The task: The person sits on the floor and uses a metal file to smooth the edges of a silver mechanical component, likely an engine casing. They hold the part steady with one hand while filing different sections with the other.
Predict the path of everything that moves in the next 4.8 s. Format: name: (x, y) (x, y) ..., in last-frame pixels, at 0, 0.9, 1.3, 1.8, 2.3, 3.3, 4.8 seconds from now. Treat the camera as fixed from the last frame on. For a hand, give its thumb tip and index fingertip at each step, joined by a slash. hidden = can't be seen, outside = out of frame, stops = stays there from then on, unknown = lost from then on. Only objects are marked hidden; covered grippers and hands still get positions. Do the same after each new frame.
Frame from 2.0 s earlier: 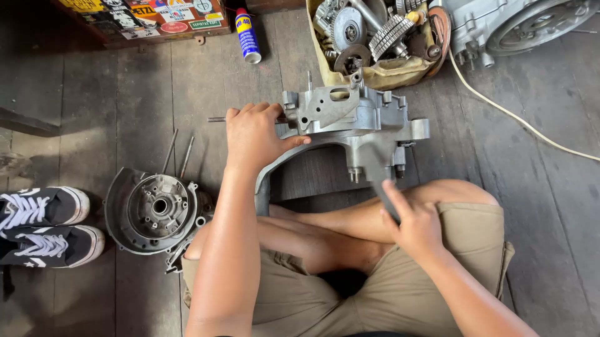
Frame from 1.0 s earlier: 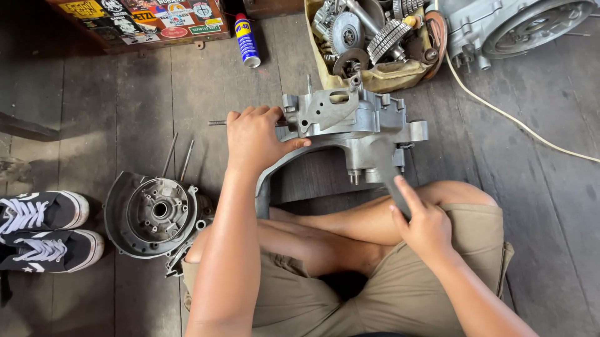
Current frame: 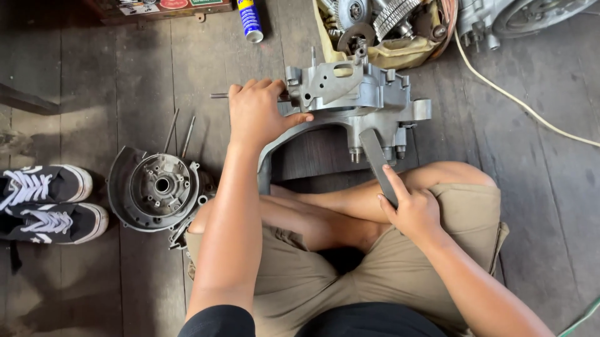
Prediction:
long gray file-like wire brush: (384, 176) (397, 164) (378, 169) (390, 168) (398, 160) (416, 163) (392, 143)
right hand: (380, 196)/(382, 166) (385, 184)/(399, 148) (376, 193)/(379, 161) (385, 188)/(390, 157) (389, 179)/(397, 147) (403, 182)/(420, 151) (381, 159)/(399, 126)

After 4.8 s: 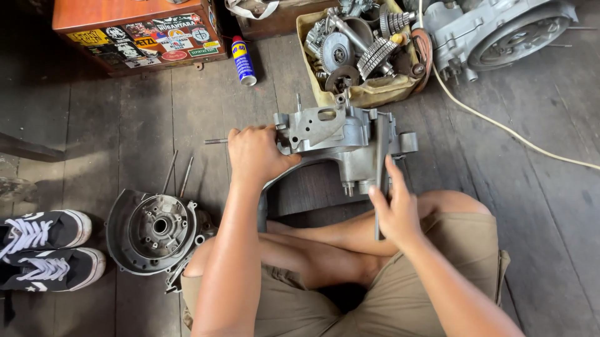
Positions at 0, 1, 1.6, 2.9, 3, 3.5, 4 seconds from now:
long gray file-like wire brush: (382, 176) (387, 147) (384, 164) (387, 165) (385, 156) (384, 152) (390, 139)
right hand: (372, 192)/(386, 159) (383, 157)/(393, 129) (376, 179)/(391, 146) (384, 188)/(385, 143) (382, 177)/(383, 134) (382, 172)/(383, 133) (384, 163)/(390, 123)

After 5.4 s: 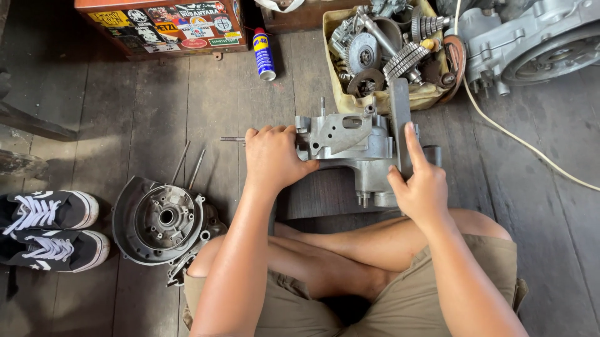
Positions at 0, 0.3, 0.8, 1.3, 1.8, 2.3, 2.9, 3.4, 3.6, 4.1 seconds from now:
long gray file-like wire brush: (405, 142) (406, 158) (404, 147) (407, 144) (412, 137) (415, 149) (432, 150) (423, 151) stops
left hand: (316, 161)/(292, 146) (315, 161)/(293, 146) (312, 162)/(291, 147) (312, 163)/(292, 148) (313, 165)/(289, 149) (311, 170)/(290, 153) stops
right hand: (397, 170)/(406, 123) (393, 184)/(406, 139) (398, 174)/(404, 129) (405, 164)/(404, 125) (415, 148)/(405, 120) (411, 166)/(409, 135) (426, 164)/(430, 138) (408, 167)/(416, 131) (411, 164)/(416, 126) (410, 169)/(411, 132)

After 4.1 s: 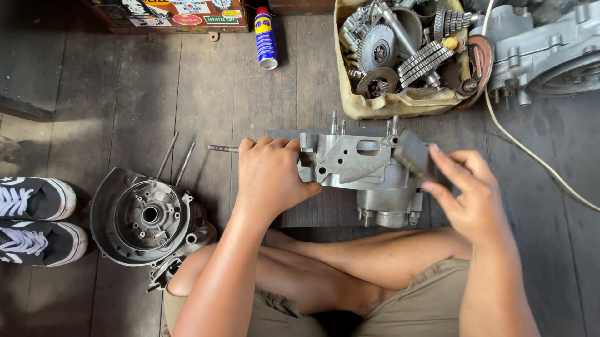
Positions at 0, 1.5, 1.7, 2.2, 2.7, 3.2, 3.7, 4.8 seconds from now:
long gray file-like wire brush: (436, 172) (438, 173) (430, 193) (432, 191) (439, 222) (403, 238) (405, 223) (438, 202)
left hand: (315, 184)/(294, 159) (315, 186)/(297, 157) (317, 185)/(297, 160) (322, 186)/(298, 159) (322, 178)/(300, 155) (324, 180)/(303, 154) (325, 181)/(305, 156) (329, 181)/(308, 153)
right hand: (423, 188)/(430, 149) (431, 195)/(432, 158) (423, 212)/(422, 169) (421, 201)/(415, 154) (427, 235)/(427, 182) (390, 250)/(408, 214) (403, 245)/(393, 210) (443, 235)/(425, 191)

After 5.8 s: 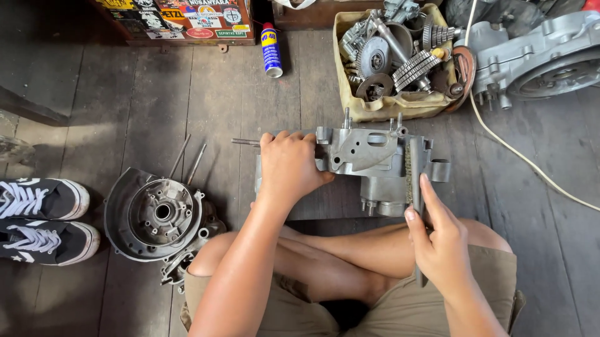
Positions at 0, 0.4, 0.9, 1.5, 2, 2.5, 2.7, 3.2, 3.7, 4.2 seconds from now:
long gray file-like wire brush: (417, 208) (417, 189) (420, 188) (418, 187) (421, 185) (421, 192) (411, 198) (409, 197) (409, 194) (419, 188)
right hand: (410, 216)/(423, 178) (408, 197)/(419, 161) (407, 200)/(424, 163) (406, 194)/(426, 160) (414, 191)/(430, 159) (413, 199)/(430, 165) (404, 206)/(420, 172) (401, 205)/(418, 170) (399, 203)/(415, 168) (410, 191)/(427, 154)

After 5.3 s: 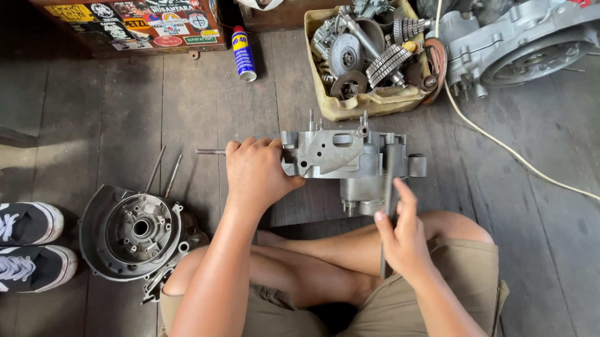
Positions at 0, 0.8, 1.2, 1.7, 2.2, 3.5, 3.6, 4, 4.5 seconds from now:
long gray file-like wire brush: (387, 208) (388, 210) (402, 212) (403, 201) (384, 209) (402, 191) (395, 198) (407, 189) (404, 190)
left hand: (292, 176)/(278, 161) (291, 174)/(277, 160) (297, 176)/(280, 159) (299, 176)/(281, 156) (300, 175)/(279, 155) stops
right hand: (382, 216)/(398, 182) (379, 213)/(400, 182) (393, 214)/(409, 188) (400, 198)/(416, 174) (388, 225)/(377, 196) (402, 206)/(395, 185) (400, 208)/(392, 188) (405, 204)/(400, 182) (402, 205)/(397, 184)

